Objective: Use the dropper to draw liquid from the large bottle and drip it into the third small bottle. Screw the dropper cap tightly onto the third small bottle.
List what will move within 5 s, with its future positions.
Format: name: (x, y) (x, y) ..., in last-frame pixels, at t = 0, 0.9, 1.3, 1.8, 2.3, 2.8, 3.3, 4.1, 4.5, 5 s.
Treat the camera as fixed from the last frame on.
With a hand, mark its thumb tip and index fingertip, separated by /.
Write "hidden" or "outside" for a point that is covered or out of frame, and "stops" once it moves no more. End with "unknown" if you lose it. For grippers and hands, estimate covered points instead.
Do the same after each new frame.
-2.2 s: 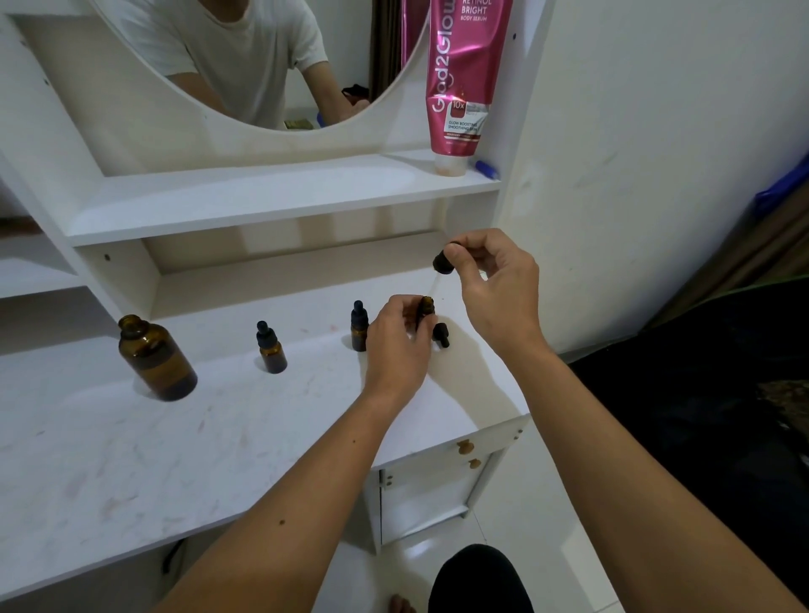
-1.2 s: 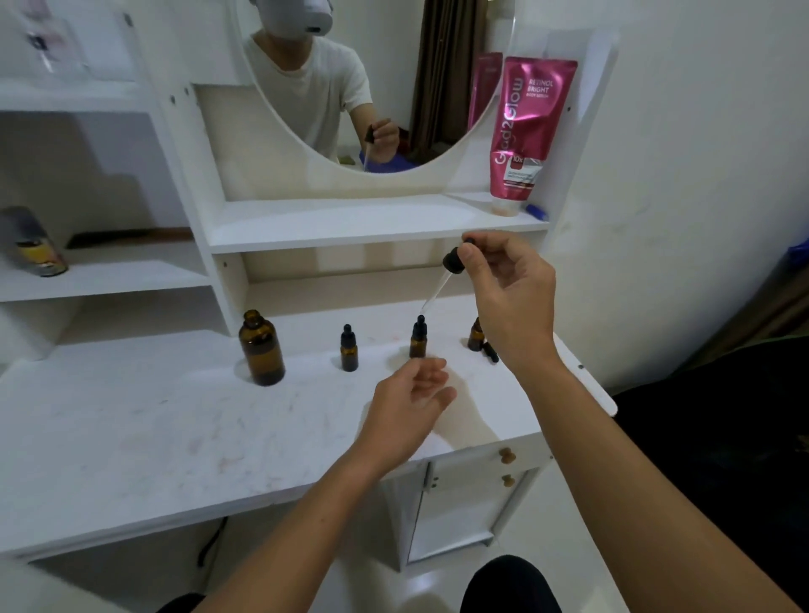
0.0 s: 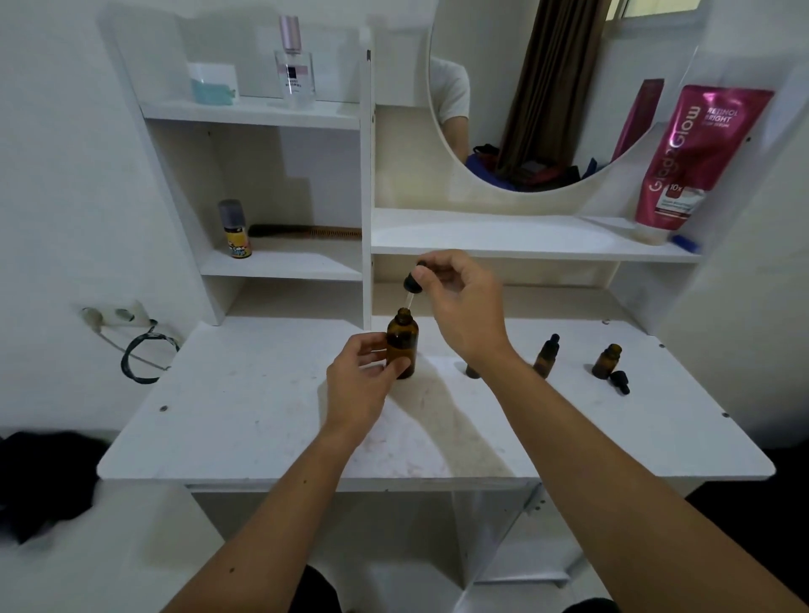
large black dropper cap with glass pipette: (415, 282) (403, 309) stops
small black dropper cap: (619, 382) (619, 382) (619, 382) (619, 382) (630, 379) (667, 349) (649, 342) (621, 349) stops
left hand: (404, 358)/(386, 337) (406, 361)/(377, 337) (472, 381)/(449, 362) (601, 399)/(587, 370) (615, 377)/(596, 344) (613, 366)/(608, 351) stops
right hand: (422, 273)/(421, 264) (437, 297)/(438, 284) (533, 315)/(536, 300) (633, 376)/(645, 362) (629, 382)/(633, 377) (669, 358)/(669, 342) (652, 350)/(647, 334) (619, 353)/(625, 342) (625, 355)/(628, 344) (622, 358)/(622, 347)

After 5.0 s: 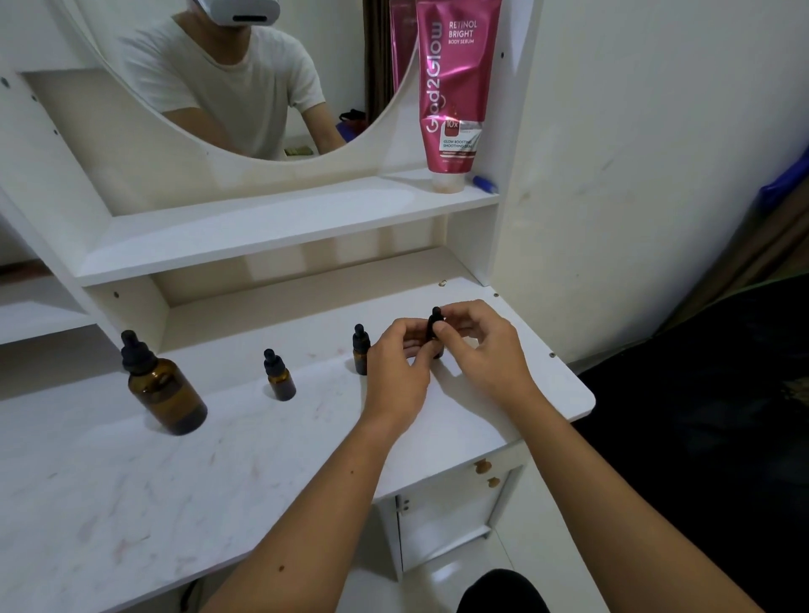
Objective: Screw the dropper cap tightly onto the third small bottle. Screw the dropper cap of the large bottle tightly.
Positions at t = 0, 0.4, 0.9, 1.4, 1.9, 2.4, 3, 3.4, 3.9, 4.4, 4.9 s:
left hand: (434, 342)/(432, 325) (434, 342)/(432, 325) (431, 341)/(431, 324) (431, 340)/(429, 325) (427, 340)/(429, 326) (431, 341)/(430, 322) (352, 415)/(347, 389) (164, 440)/(152, 426) (178, 414)/(157, 382) stops
right hand: (441, 328)/(440, 316) (441, 325)/(444, 310) (442, 326)/(440, 309) (443, 327)/(428, 312) (433, 327)/(434, 316) (434, 330)/(437, 315) (402, 377)/(412, 344) (193, 409)/(206, 372) (143, 360)/(147, 334) (119, 362)/(144, 345) (150, 353)/(142, 341)

